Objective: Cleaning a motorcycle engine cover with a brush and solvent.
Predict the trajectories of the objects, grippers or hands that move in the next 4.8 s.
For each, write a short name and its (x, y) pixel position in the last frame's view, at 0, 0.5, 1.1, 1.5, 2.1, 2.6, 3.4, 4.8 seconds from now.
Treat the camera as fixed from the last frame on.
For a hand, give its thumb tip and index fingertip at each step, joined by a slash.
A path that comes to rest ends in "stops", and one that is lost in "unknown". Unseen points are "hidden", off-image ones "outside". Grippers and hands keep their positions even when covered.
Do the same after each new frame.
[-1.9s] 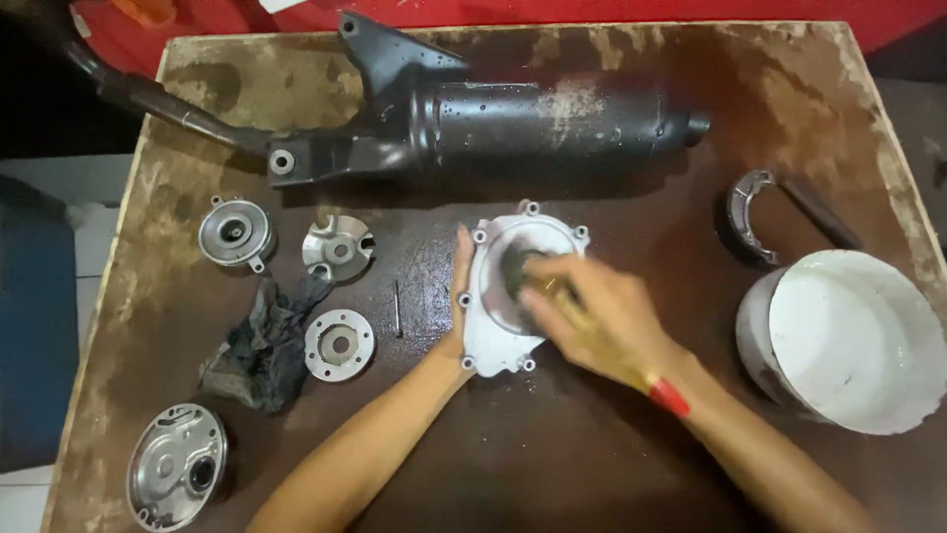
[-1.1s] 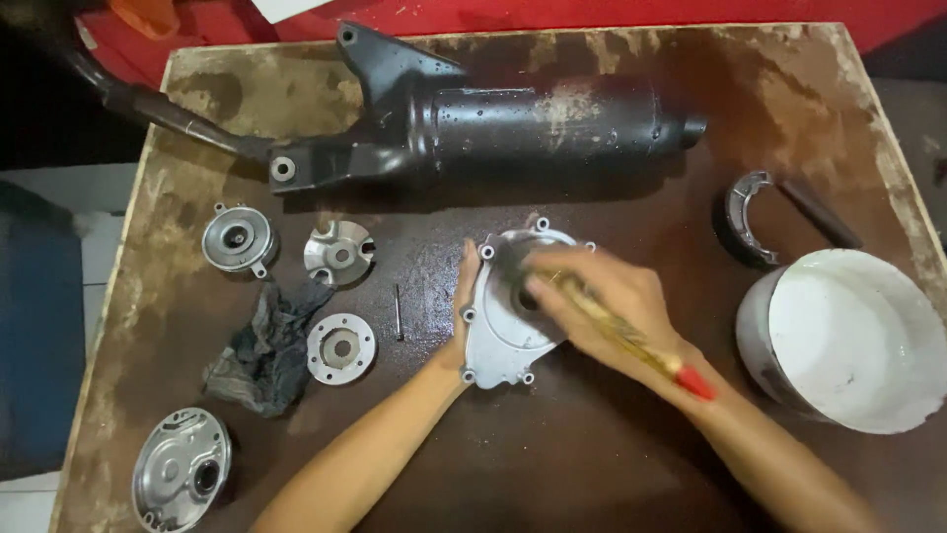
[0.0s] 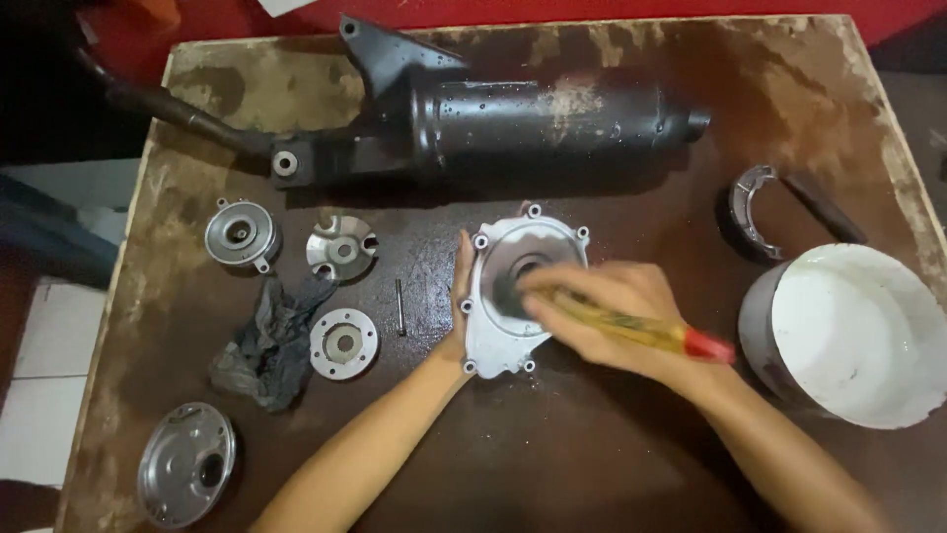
silver engine cover: (516, 290) (507, 285) (490, 267) (493, 269) (492, 275) (496, 276) (501, 278) (503, 282)
yellow paintbrush with red tip: (613, 321) (624, 331) (627, 287) (609, 329) (613, 325) (605, 345) (589, 330) (597, 347)
left hand: (453, 233)/(539, 228) (437, 230)/(521, 216) (419, 219)/(505, 192) (415, 219)/(504, 198) (423, 225)/(499, 193) (428, 224)/(504, 196) (436, 233)/(511, 202) (441, 232)/(522, 211)
right hand: (533, 309)/(530, 290) (558, 295)/(562, 289) (559, 271)/(562, 271) (555, 287)/(557, 284) (557, 282)/(561, 278) (549, 300)/(553, 293) (535, 302)/(537, 287) (545, 300)/(545, 286)

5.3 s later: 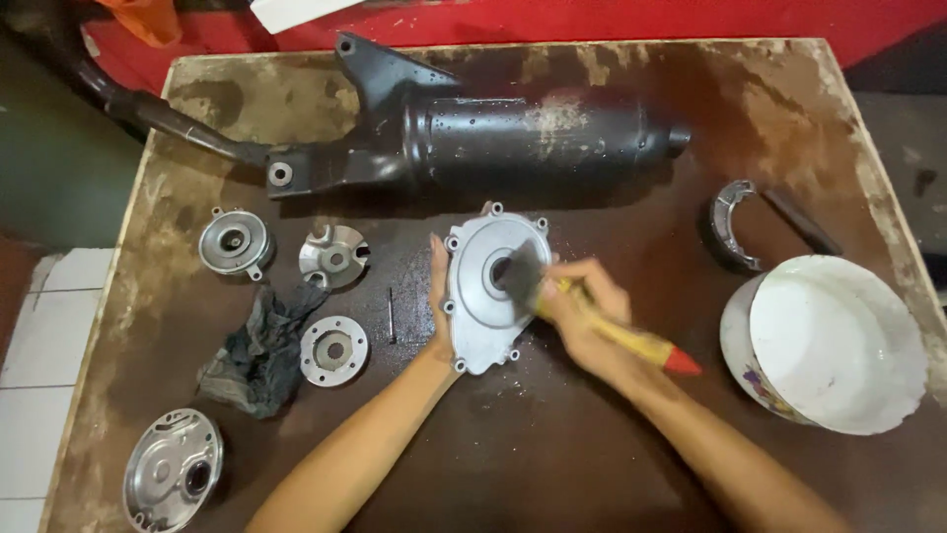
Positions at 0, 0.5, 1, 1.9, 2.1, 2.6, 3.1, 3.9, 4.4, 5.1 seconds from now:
silver engine cover: (493, 289) (487, 284) (498, 288) (509, 293) (510, 289) (509, 287) (517, 285) hidden hidden hidden
yellow paintbrush with red tip: (598, 321) (596, 312) (592, 328) (599, 319) (611, 317) (906, 315) outside (595, 330) (580, 348) (619, 303)
left hand: (429, 240)/(510, 221) (432, 239)/(518, 225) (435, 239)/(525, 229) (425, 245)/(499, 226) (419, 245)/(493, 226) (454, 231)/(527, 227) (454, 229)/(532, 219) unknown
right hand: (541, 304)/(542, 294) (535, 295)/(535, 286) (528, 303)/(532, 288) (530, 299)/(532, 277) (539, 299)/(540, 276) (812, 290)/(817, 287) (834, 254)/(840, 242) (512, 318)/(504, 304) (511, 321)/(504, 313) (547, 296)/(544, 279)

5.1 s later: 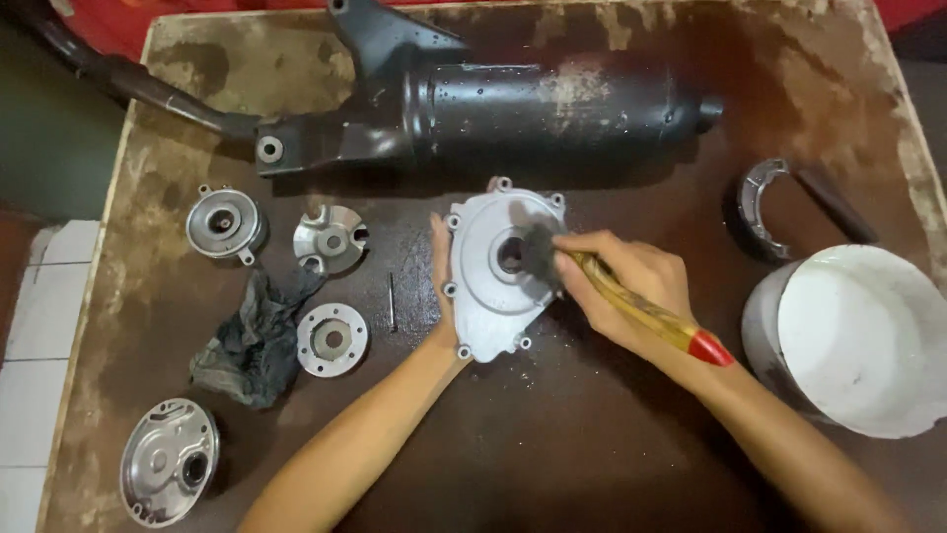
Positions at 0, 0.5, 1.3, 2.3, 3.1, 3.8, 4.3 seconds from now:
silver engine cover: hidden hidden (505, 269) (503, 276) (509, 272) (512, 278) (515, 287)
yellow paintbrush with red tip: (624, 303) (618, 336) (608, 354) (627, 325) (606, 356) (602, 302) (590, 332)
right hand: (547, 294)/(545, 275) (544, 320)/(538, 297) (549, 310)/(543, 286) (547, 322)/(538, 304) (547, 322)/(540, 299) (527, 294)/(521, 274) (510, 319)/(499, 295)

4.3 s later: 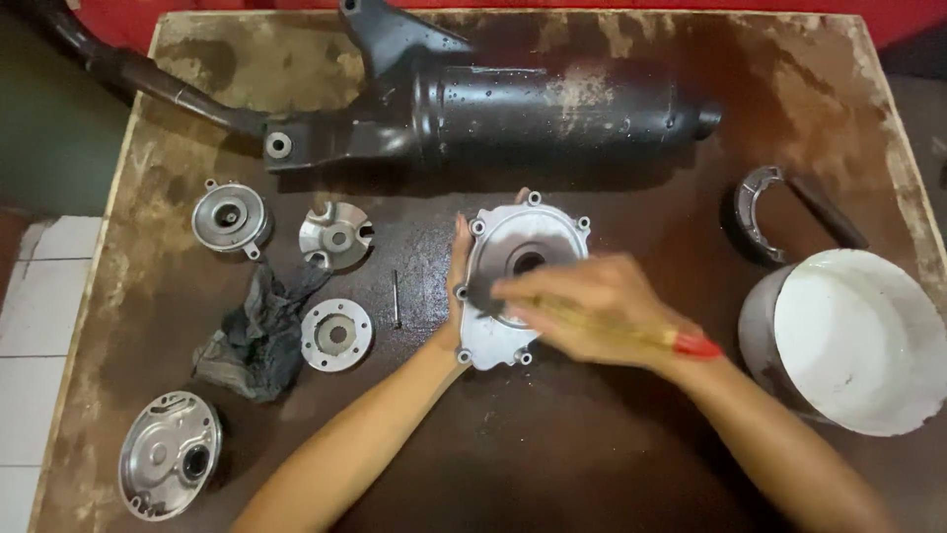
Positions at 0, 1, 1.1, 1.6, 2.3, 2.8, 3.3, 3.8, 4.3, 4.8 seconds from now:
silver engine cover: (518, 280) hidden hidden hidden hidden hidden hidden hidden hidden (499, 269)
yellow paintbrush with red tip: (595, 323) (635, 282) (624, 311) (623, 304) (614, 321) (607, 336) (631, 286) (625, 305) (612, 317) (601, 331)
right hand: (516, 309)/(505, 285) (567, 248)/(563, 222) (565, 263)/(558, 235) (565, 265)/(573, 243) (546, 313)/(544, 289) (554, 298)/(553, 273) (559, 264)/(565, 246) (545, 296)/(549, 280) (549, 289)/(552, 284) (549, 295)/(547, 288)

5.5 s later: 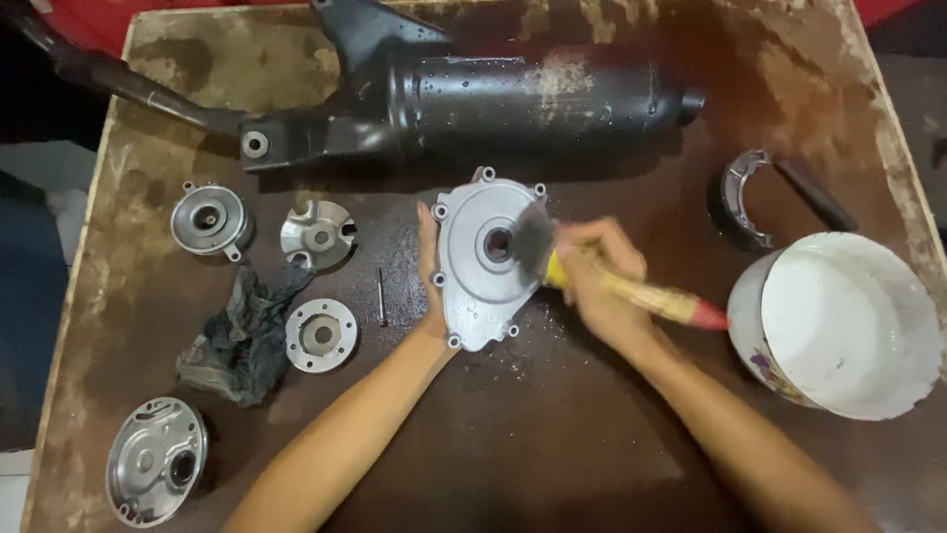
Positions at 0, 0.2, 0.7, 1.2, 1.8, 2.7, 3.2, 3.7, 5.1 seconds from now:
silver engine cover: (487, 261) (490, 261) (492, 266) (492, 268) (496, 268) (501, 268) (505, 266) (506, 276) (480, 262)
yellow paintbrush with red tip: (617, 284) (620, 283) (609, 298) (592, 327) (602, 306) (610, 279) (603, 283) (603, 308) (610, 288)
left hand: (417, 210)/(500, 182) (418, 209)/(503, 185) (422, 210)/(500, 180) (430, 211)/(513, 189) (432, 211)/(520, 197) (435, 212)/(509, 188) (443, 214)/(525, 205) (443, 213)/(519, 191) (406, 209)/(493, 186)
right hand: (563, 258)/(561, 254) (554, 268)/(553, 264) (539, 280)/(541, 275) (533, 291)/(532, 278) (536, 283)/(538, 271) (547, 261)/(543, 250) (537, 270)/(536, 255) (526, 282)/(532, 259) (541, 274)/(542, 266)

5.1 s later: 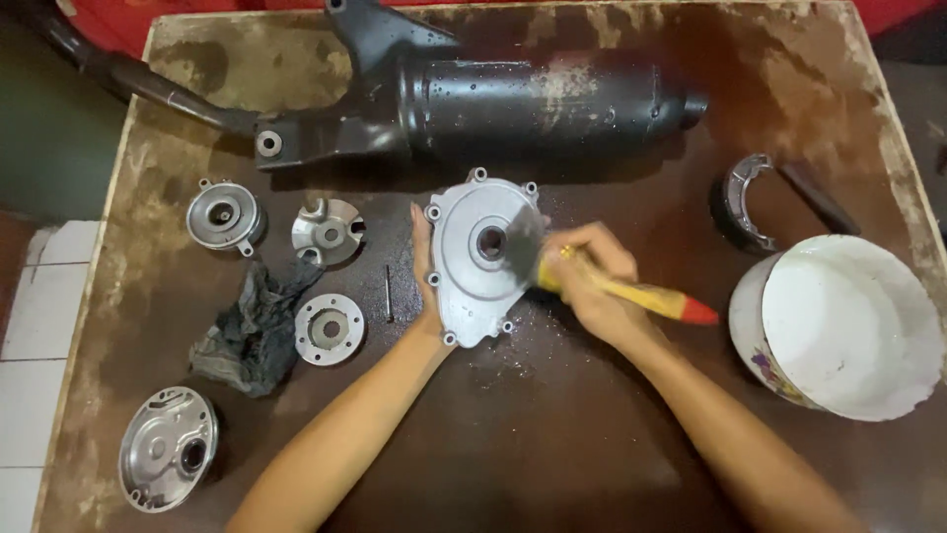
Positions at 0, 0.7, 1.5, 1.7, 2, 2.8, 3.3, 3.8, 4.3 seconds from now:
silver engine cover: (481, 259) (482, 260) (494, 260) (499, 263) (498, 264) (477, 257) (506, 212) (555, 217) (530, 240)
yellow paintbrush with red tip: (610, 286) (600, 309) (589, 317) (590, 306) (603, 290) (611, 435) (681, 329) (633, 301) (641, 294)
left hand: (408, 206)/(494, 185) (409, 208)/(503, 193) (426, 207)/(521, 194) (430, 210)/(528, 202) (429, 213)/(524, 209) (411, 227)/(475, 208) (452, 216)/(474, 199) (479, 238)/(533, 231) (433, 210)/(515, 200)
right hand: (541, 272)/(542, 264) (546, 271)/(552, 263) (527, 300)/(527, 285) (520, 304)/(518, 288) (538, 275)/(541, 258) (520, 401)/(512, 379) (609, 274)/(620, 258) (552, 264)/(552, 245) (551, 265)/(550, 245)

